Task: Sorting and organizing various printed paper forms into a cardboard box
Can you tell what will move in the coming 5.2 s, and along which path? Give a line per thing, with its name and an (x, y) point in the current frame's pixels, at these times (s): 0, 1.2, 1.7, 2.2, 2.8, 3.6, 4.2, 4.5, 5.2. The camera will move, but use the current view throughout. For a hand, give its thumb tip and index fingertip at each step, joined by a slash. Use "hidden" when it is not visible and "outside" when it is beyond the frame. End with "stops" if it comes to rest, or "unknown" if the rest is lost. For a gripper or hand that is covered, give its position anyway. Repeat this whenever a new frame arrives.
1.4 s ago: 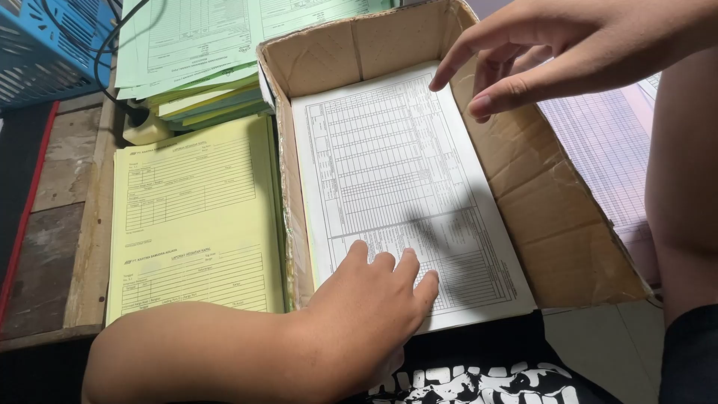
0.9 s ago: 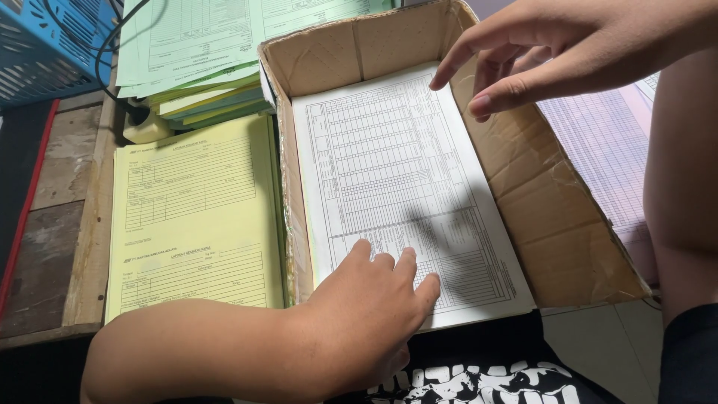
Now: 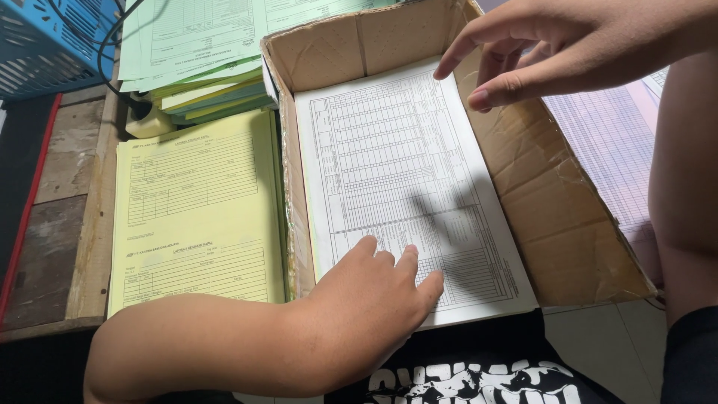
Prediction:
white printed form: (406, 196) (405, 164) (392, 170) (396, 200) (416, 190) (444, 276) stops
pink form with dense table: (608, 146) (608, 146) (608, 146) (608, 146) (608, 146) (608, 146) (631, 118) (637, 109) (536, 99)
left hand: (382, 317)/(402, 292) (356, 179)/(375, 107) (352, 185)/(374, 132) (387, 352)/(414, 260) (403, 263)/(416, 200) (535, 223)/(534, 207) (629, 196)/(641, 147) (603, 155)/(594, 159) (407, 173)/(399, 113)
right hand: (486, 101)/(450, 81) (469, 142)/(473, 141) (486, 178)/(493, 163) (497, 128)/(459, 89) (601, 280)/(560, 191) (631, 256)/(612, 242) (714, 183)/(677, 213) outside/(704, 221) (657, 201)/(631, 174)

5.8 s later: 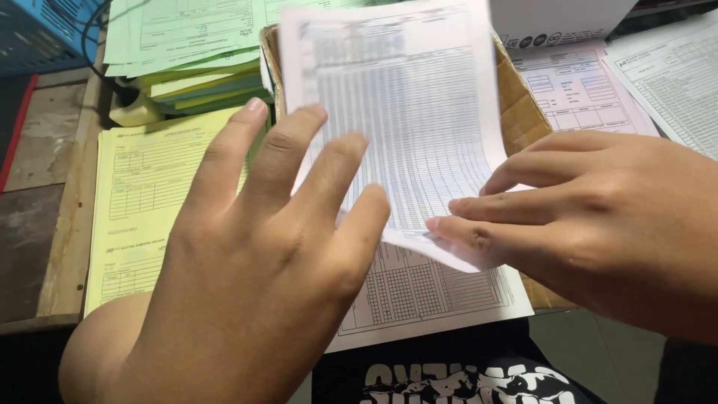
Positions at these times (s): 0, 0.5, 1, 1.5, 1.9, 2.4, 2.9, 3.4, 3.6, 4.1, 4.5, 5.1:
pink form with dense table: (398, 140) (399, 181) (402, 181) (400, 188) (403, 189) (401, 181) (404, 184) (409, 201) (406, 197) (405, 195) (403, 181) (404, 179)
left hand: (349, 205)/(337, 226) (343, 290)/(337, 287) (342, 290)/(342, 290) (359, 280)/(351, 286) (359, 296)/(349, 306) (354, 278)/(346, 291) (353, 294)/(342, 305) (367, 324)/(362, 316) (386, 328)/(383, 290) (395, 331)/(457, 272) (390, 361)/(446, 321) (387, 361)/(439, 319)
right hand: (511, 246)/(449, 228) (496, 245)/(465, 223) (529, 241)/(479, 237) (508, 265)/(498, 261) (517, 261)/(482, 248) (514, 263)/(492, 257) (509, 258)/(500, 257) (511, 270)/(484, 247) (504, 273)/(479, 242) (499, 277)/(475, 231) stops

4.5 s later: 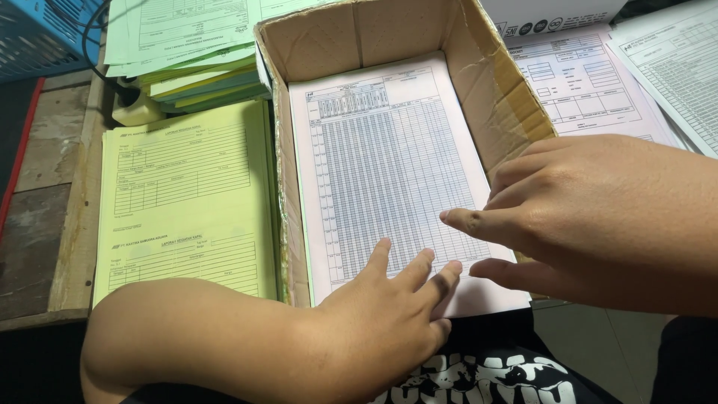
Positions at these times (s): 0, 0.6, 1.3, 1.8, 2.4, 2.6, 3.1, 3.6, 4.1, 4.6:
yellow printed form: (182, 227) (182, 227) (182, 227) (182, 227) (182, 227) (182, 227) (182, 227) (173, 243) (160, 244) (94, 207)
left hand: (383, 362)/(439, 320) (381, 362)/(432, 318) (386, 361)/(421, 326) (389, 355)/(425, 322) (373, 316)/(387, 290) (349, 313)/(365, 283) (232, 190)/(188, 201) (279, 373)/(267, 273) (204, 325)/(212, 314) (212, 229)/(231, 203)
right hand: (483, 273)/(463, 228) (484, 279)/(464, 224) (483, 279)/(460, 224) (481, 276)/(458, 222) (478, 267)/(476, 225) (491, 247)/(467, 221) (447, 218)/(419, 174) (420, 149)/(404, 131) (415, 151)/(406, 131) (384, 143)/(373, 118)

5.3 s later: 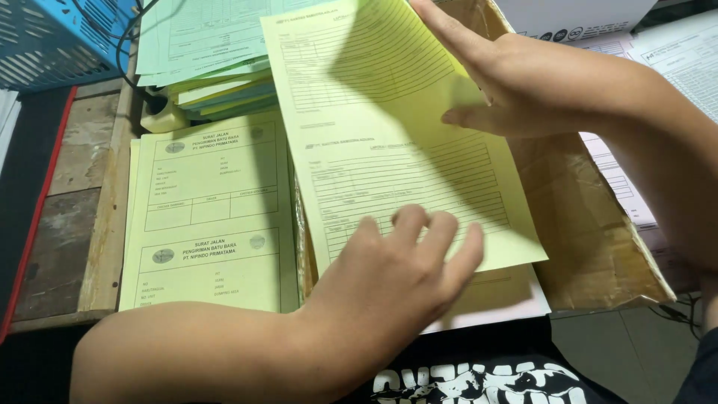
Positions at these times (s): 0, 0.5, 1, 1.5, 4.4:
yellow printed form: (398, 146) (425, 189) (424, 192) (413, 194) (404, 197)
left hand: (424, 259)/(461, 215) (402, 332)/(417, 239) (376, 323)/(418, 241) (371, 333)/(395, 257) (355, 70)/(341, 78)
right hand: (466, 118)/outside (475, 144)/(440, 32) (456, 146)/(423, 88) (456, 168)/(424, 121) (551, 65)/(542, 13)

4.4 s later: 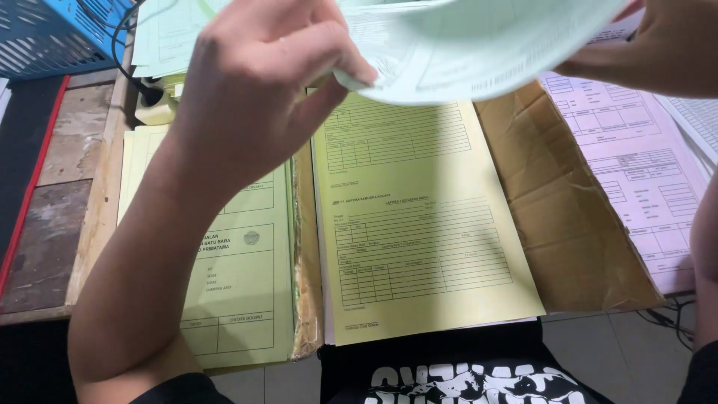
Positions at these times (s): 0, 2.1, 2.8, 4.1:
green printed form: (471, 50) (436, 196) (423, 202) (418, 199)
left hand: (363, 66)/(349, 74) (394, 362)/(420, 266) (387, 356)/(430, 261) (397, 340)/(435, 264)

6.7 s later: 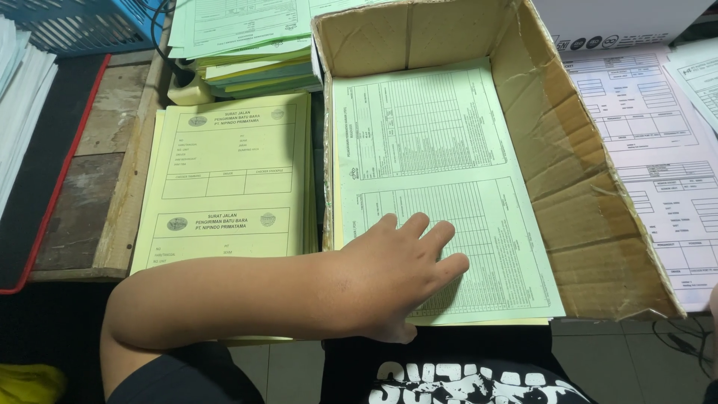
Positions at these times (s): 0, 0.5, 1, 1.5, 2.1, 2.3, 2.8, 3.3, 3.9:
yellow printed form: (337, 213) (337, 213) (392, 242) (462, 279) (491, 291) (496, 300) (512, 326) (512, 326) hidden
green printed form: (435, 185) (437, 184) (431, 183) (424, 177) (427, 191) (425, 184) (436, 180) (453, 172) (453, 172)
left hand: (400, 328)/(447, 262) (402, 325)/(448, 261) (417, 325)/(436, 262) (419, 286)/(407, 283) (420, 291)/(410, 290) (445, 334)/(410, 284) (417, 297)/(417, 277) (437, 328)/(435, 277) (656, 256)/(697, 203)

